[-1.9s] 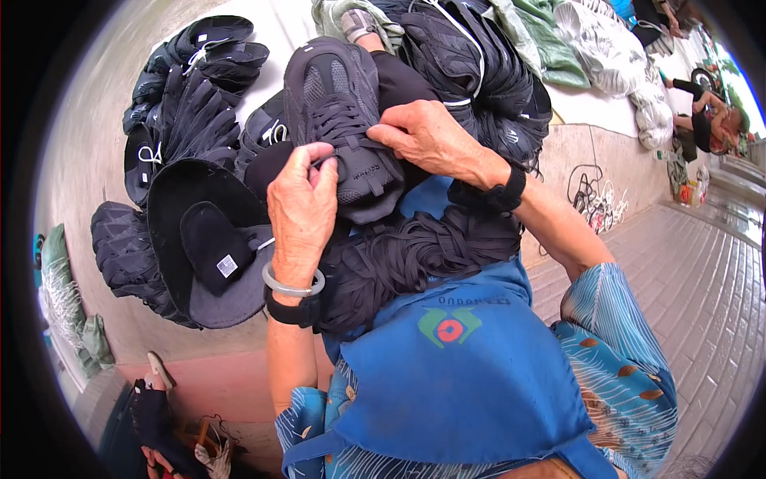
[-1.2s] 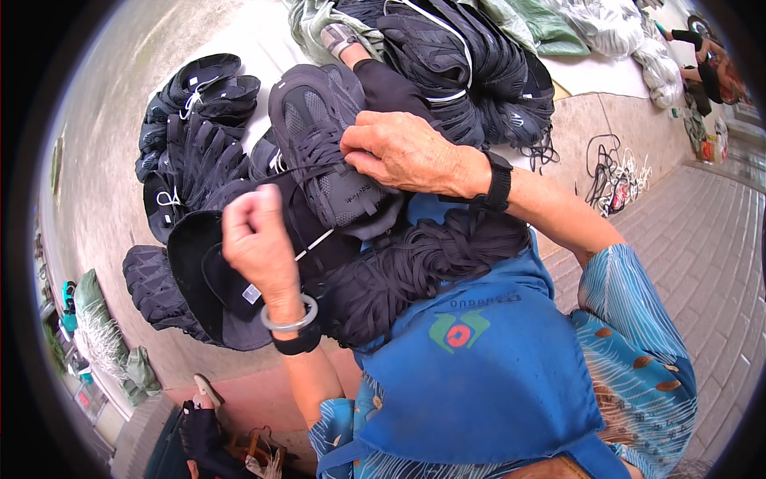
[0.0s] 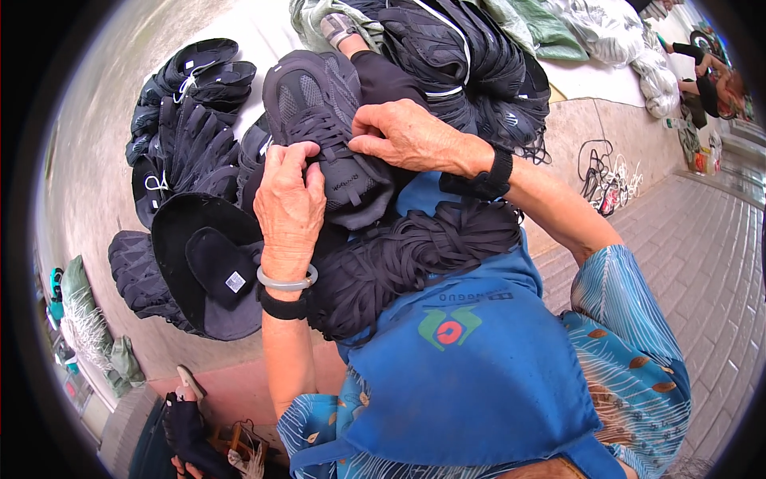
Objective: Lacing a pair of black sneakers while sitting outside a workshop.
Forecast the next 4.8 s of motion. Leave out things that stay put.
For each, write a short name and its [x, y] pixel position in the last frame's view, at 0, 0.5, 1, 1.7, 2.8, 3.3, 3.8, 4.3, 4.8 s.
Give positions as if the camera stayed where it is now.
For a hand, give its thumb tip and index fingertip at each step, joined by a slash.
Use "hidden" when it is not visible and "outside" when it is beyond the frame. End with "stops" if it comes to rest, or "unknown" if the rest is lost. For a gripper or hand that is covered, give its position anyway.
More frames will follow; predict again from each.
black shoelace: [320, 132] [319, 133] [324, 137] [317, 145] [328, 147] [328, 141] [323, 140] stops
left hand: [312, 164]/[312, 153] [320, 167]/[320, 160] [172, 241]/[167, 217] [131, 349]/[121, 326] [121, 429]/[103, 403] [271, 227]/[283, 213] [300, 192]/[299, 195] [292, 177]/[288, 174] [298, 169]/[293, 171]
right hand: [356, 147]/[362, 138] [361, 161]/[358, 150] [405, 148]/[398, 140] [433, 109]/[429, 107] [631, 75]/[634, 80] [437, 123]/[421, 129] [365, 132]/[370, 128] [370, 145]/[375, 140] [369, 153]/[373, 147]

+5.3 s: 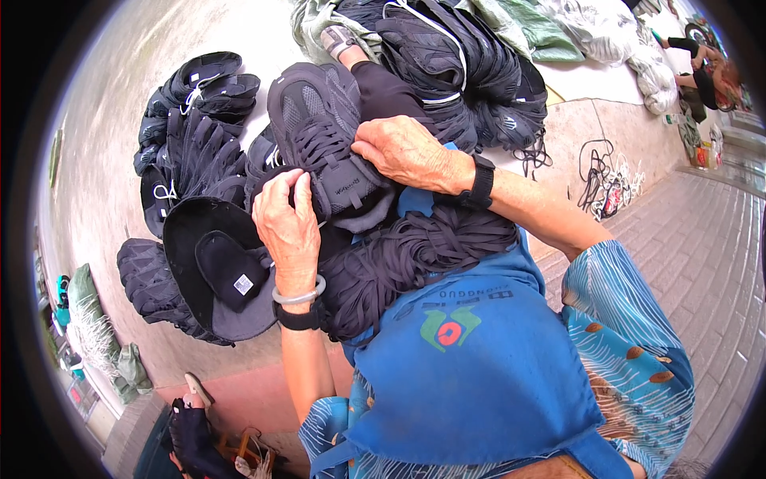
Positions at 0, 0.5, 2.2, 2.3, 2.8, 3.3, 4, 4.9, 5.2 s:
left hand: [312, 177]/[296, 174] [298, 194]/[293, 172] [346, 165]/[337, 161] [346, 166]/[337, 161] [349, 162]/[339, 158] [351, 162]/[339, 157] [353, 163]/[337, 157] [346, 164]/[343, 162] [345, 163]/[341, 164]
right hand: [354, 156]/[366, 142] [367, 161]/[370, 142] [358, 148]/[362, 147] [358, 148]/[364, 147] [361, 147]/[365, 142] [356, 141]/[364, 139] [362, 148]/[363, 140] [369, 158]/[366, 145] [364, 171]/[357, 149]

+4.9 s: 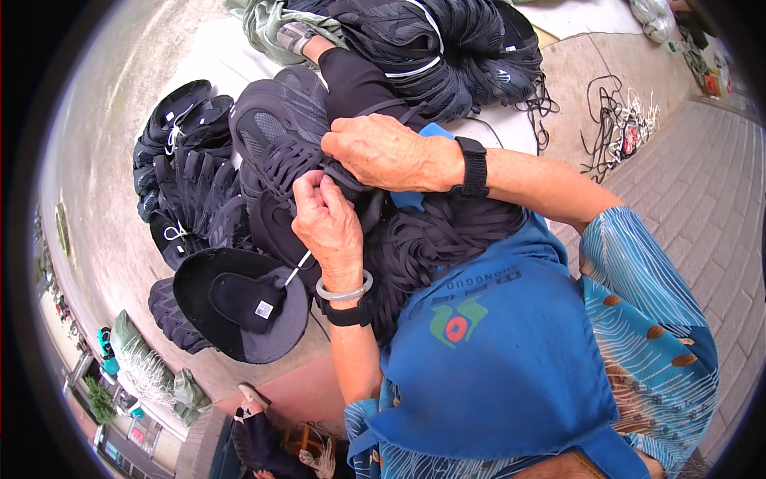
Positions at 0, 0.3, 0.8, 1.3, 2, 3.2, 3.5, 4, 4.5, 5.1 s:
black sneaker upper: [287, 156] [285, 156] [291, 162] [291, 162] [295, 159] [298, 163] [301, 156] stops
black shoelace: [290, 165] [289, 165] [282, 189] [283, 186] [295, 163] [300, 167] [300, 161] [299, 158] [301, 163] [294, 176]
left hand: [326, 176]/[323, 174] [326, 174]/[323, 174] [458, 436]/[447, 413] [324, 217]/[341, 215] [301, 211]/[308, 213] [294, 199]/[297, 203] [341, 220]/[357, 213] [326, 211]/[341, 186] [318, 212]/[334, 182] [327, 220]/[344, 205]
right hand: [347, 164]/[341, 151] [345, 180]/[331, 159] [365, 272]/[329, 258] [466, 405]/[448, 370] [374, 185]/[371, 167] [351, 211]/[354, 198] [365, 190]/[371, 159] [371, 176]/[381, 162] [382, 194]/[399, 169] [393, 279]/[405, 277]

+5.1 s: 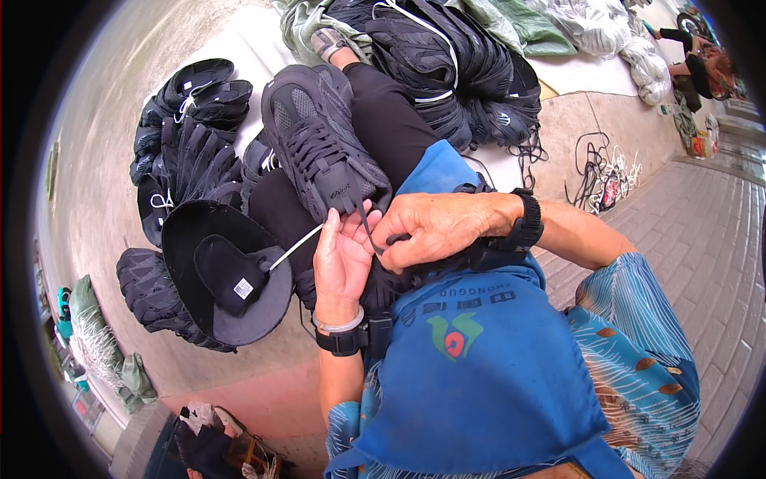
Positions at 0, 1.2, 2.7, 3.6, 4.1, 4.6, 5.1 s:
left hand: [327, 213]/[346, 202] [333, 234]/[333, 231] [153, 433]/[157, 431] [293, 212]/[288, 208] [256, 225]/[249, 202] [304, 222]/[302, 213] [294, 197]/[298, 196]
right hand: [393, 268]/[402, 273] [350, 151]/[351, 148] [429, 109]/[426, 116] [382, 161]/[382, 153] [403, 171]/[400, 161] [429, 159]/[428, 151] [414, 192]/[409, 183]

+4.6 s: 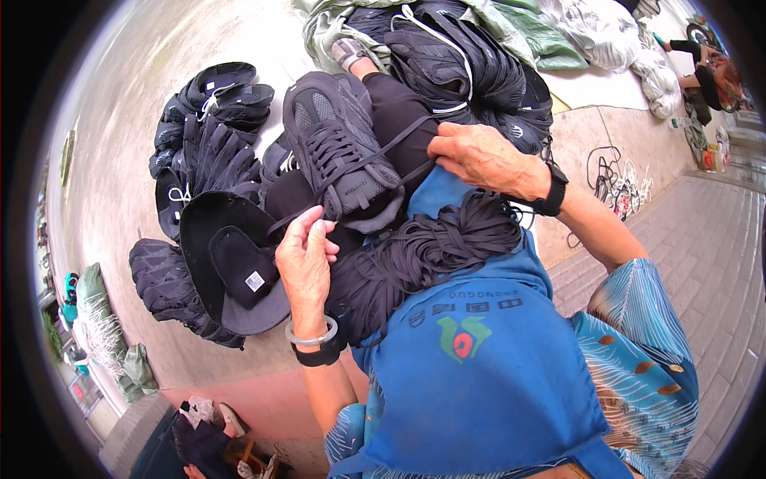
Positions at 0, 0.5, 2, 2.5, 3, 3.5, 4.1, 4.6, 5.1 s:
left hand: [320, 218]/[319, 210] [312, 194]/[316, 194] [329, 204]/[306, 191] [310, 201]/[308, 182] [329, 190]/[330, 175] [347, 223]/[339, 222] [351, 220]/[367, 208] [393, 230]/[410, 243] [453, 244]/[464, 260]
right hand: [442, 164]/[441, 156] [427, 196]/[422, 187] [381, 168]/[378, 159] [378, 179]/[387, 163] [383, 184]/[372, 166] [389, 217]/[387, 209] [407, 307]/[408, 304] [422, 195]/[420, 206] [366, 213]/[363, 233]

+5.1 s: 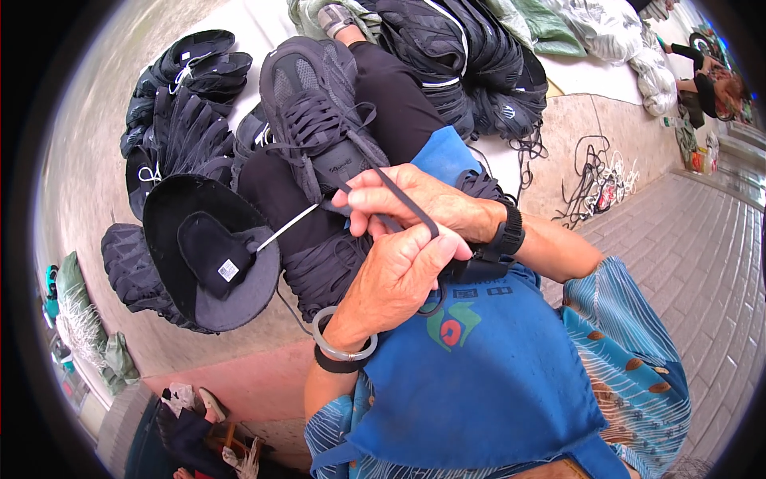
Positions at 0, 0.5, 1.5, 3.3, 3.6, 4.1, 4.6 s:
black shoelace: [317, 125] [313, 125] [316, 122] [322, 135] [329, 121] [345, 139] [344, 121]
left hand: [453, 237]/[460, 253] [427, 259]/[433, 288] [286, 253]/[313, 268] [268, 225]/[269, 214] [309, 210]/[311, 210] [292, 208]/[295, 207] [295, 210]/[303, 211]
right hand: [353, 197]/[347, 216] [386, 180]/[386, 192] [371, 167]/[367, 186] [416, 152]/[419, 144] [416, 158]/[415, 149] [391, 154]/[400, 145] [375, 145]/[385, 136]

